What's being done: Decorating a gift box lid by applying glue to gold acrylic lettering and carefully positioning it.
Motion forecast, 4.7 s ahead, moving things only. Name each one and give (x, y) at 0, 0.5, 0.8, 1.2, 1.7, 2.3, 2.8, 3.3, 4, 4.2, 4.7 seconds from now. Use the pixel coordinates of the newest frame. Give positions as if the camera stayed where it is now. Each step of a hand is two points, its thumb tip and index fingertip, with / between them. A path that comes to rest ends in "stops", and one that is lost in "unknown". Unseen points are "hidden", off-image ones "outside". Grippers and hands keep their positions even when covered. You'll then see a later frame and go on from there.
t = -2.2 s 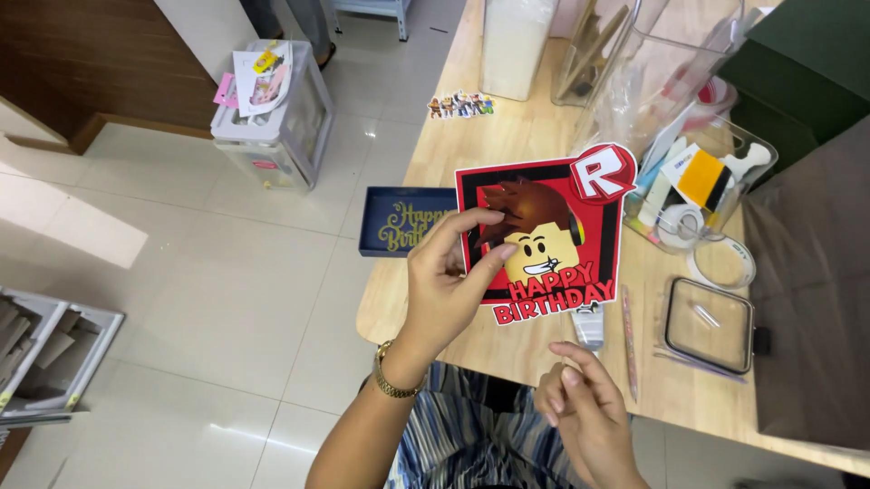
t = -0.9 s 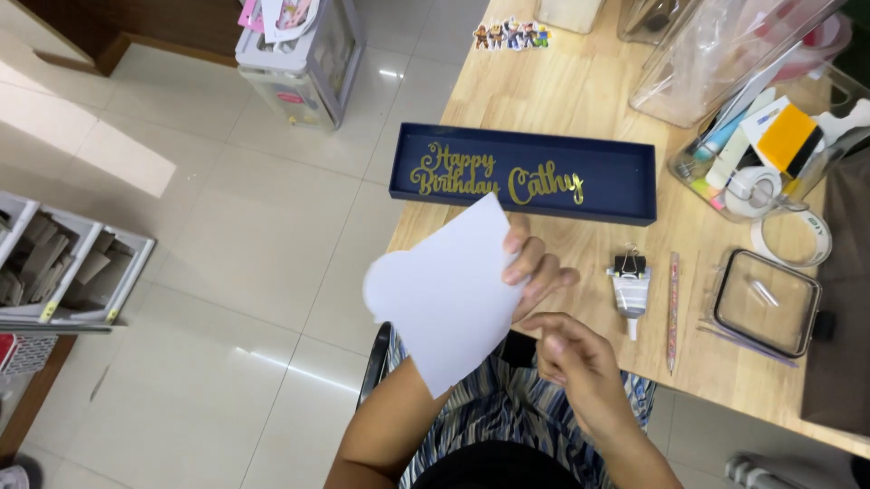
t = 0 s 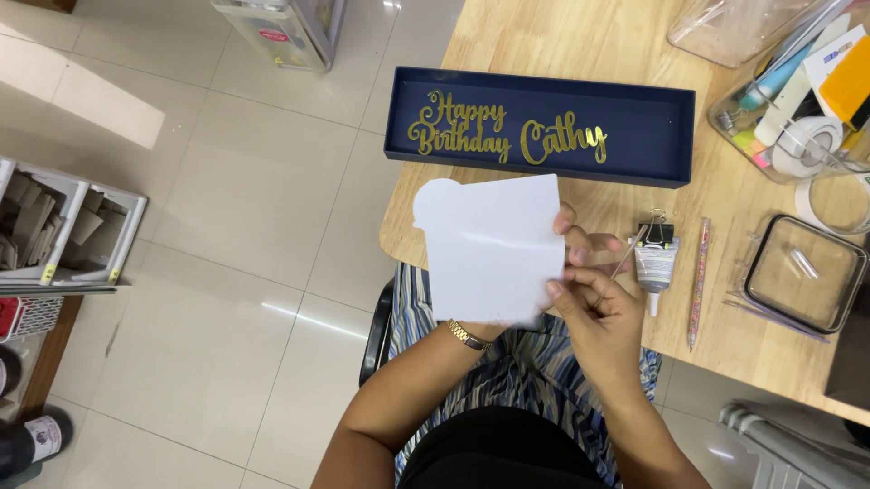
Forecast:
Roblox birthday topper card with white back: (492, 249) (538, 248) (542, 242) stops
clear acrylic stick: (621, 264) (618, 252) (631, 239) (563, 307) (557, 310) (524, 268) (678, 329) (655, 276) (733, 294) (697, 364) (691, 397)
silver glue tube with binder clip: (655, 259) (655, 259) (655, 259) (655, 259) (655, 259) (655, 259) (697, 296) (853, 331) outside outside outside
small white glue cap: (654, 304) (654, 304) (654, 304) (654, 304) (654, 304) (654, 304) (644, 323) (648, 296) (654, 260) stops
left hand: (490, 234)/(555, 234) (443, 227)/(444, 182) (517, 283)/(519, 254) (516, 269)/(516, 248) (504, 260)/(510, 250) (522, 292)/(534, 310) (660, 328)/(620, 330) (639, 309)/(625, 316) (704, 310)/(703, 338) (703, 354)/(702, 382) (697, 390)/(689, 417)
right hand: (548, 286)/(553, 281) (580, 280)/(586, 292) (599, 287)/(623, 260) (565, 348)/(572, 319) (559, 351)/(561, 330) (661, 310)/(678, 298) (682, 298)/(695, 290) outside/(858, 322) outside outside outside

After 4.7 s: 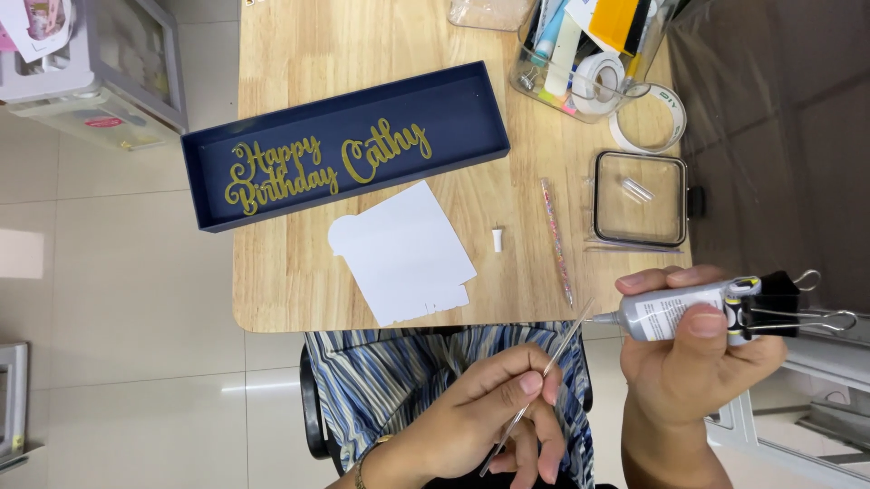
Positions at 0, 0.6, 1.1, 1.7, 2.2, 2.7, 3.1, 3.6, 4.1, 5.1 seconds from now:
right hand: (704, 309)/(734, 305) (690, 303)/(701, 292) (686, 299)/(692, 299) (687, 298)/(719, 296) (692, 299)/(727, 295) (702, 304)/(743, 309) (703, 302)/(743, 308) (709, 301)/(746, 306) stops

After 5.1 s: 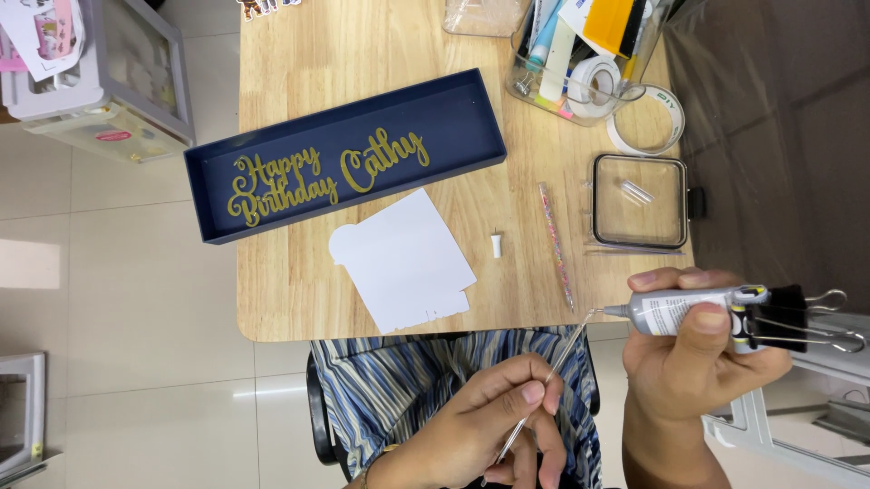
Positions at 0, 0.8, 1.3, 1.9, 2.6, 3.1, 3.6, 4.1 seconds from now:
clear acrylic stick: (542, 390) (537, 390) (538, 392) (537, 392) (535, 389) (466, 319) (400, 313) (340, 307)
silver glue tube with binder clip: (700, 312) (675, 386) (654, 399) (624, 409) (597, 399) (650, 278) (476, 324) (409, 357)
left hand: (544, 382)/(548, 407) (536, 387)/(537, 412) (538, 393)/(542, 420) (535, 391)/(539, 417) (529, 384)/(536, 411) (464, 340)/(482, 365) (456, 334)/(433, 336) (415, 352)/(375, 361)
right hand: (708, 306)/(741, 313) (672, 410)/(699, 377) (650, 424)/(684, 399) (603, 412)/(637, 408) (570, 393)/(595, 408) (652, 300)/(657, 258) (491, 338)/(485, 343) (509, 278)/(516, 267)

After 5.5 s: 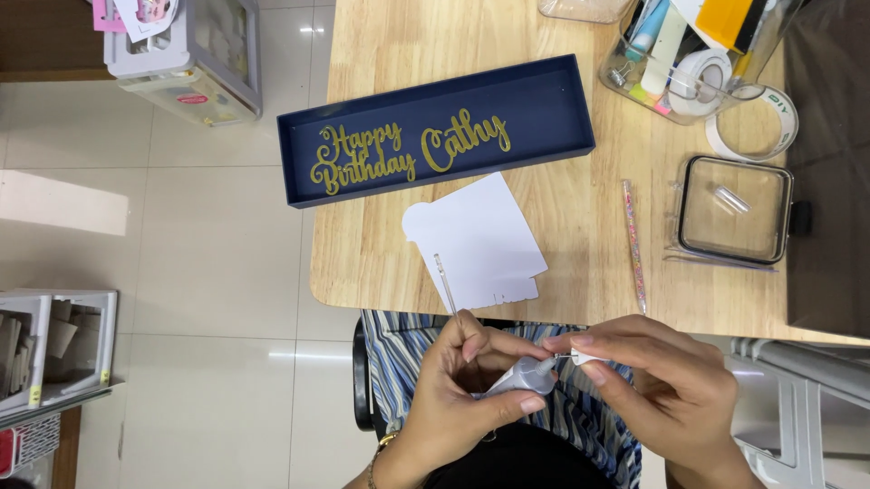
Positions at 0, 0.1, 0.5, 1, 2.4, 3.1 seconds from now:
clear acrylic stick: (447, 293) (447, 293) (452, 293) (455, 292) (499, 305) (459, 276)
silver glue tube with binder clip: (521, 382) (520, 382) (521, 382) (522, 382) (562, 355) (595, 303)
small white glue cap: (585, 356) (584, 356) (582, 354) (584, 357) (607, 328) (641, 289)
left hand: (540, 398)/(476, 363) (538, 398)/(477, 364) (539, 396)/(480, 363) (539, 397)/(480, 364) (528, 405)/(492, 369) (468, 305)/(499, 324)
right hand: (584, 362)/(577, 343) (583, 363)/(575, 346) (584, 360)/(573, 346) (586, 362)/(578, 346) (639, 289)/(643, 291) (648, 280)/(654, 298)

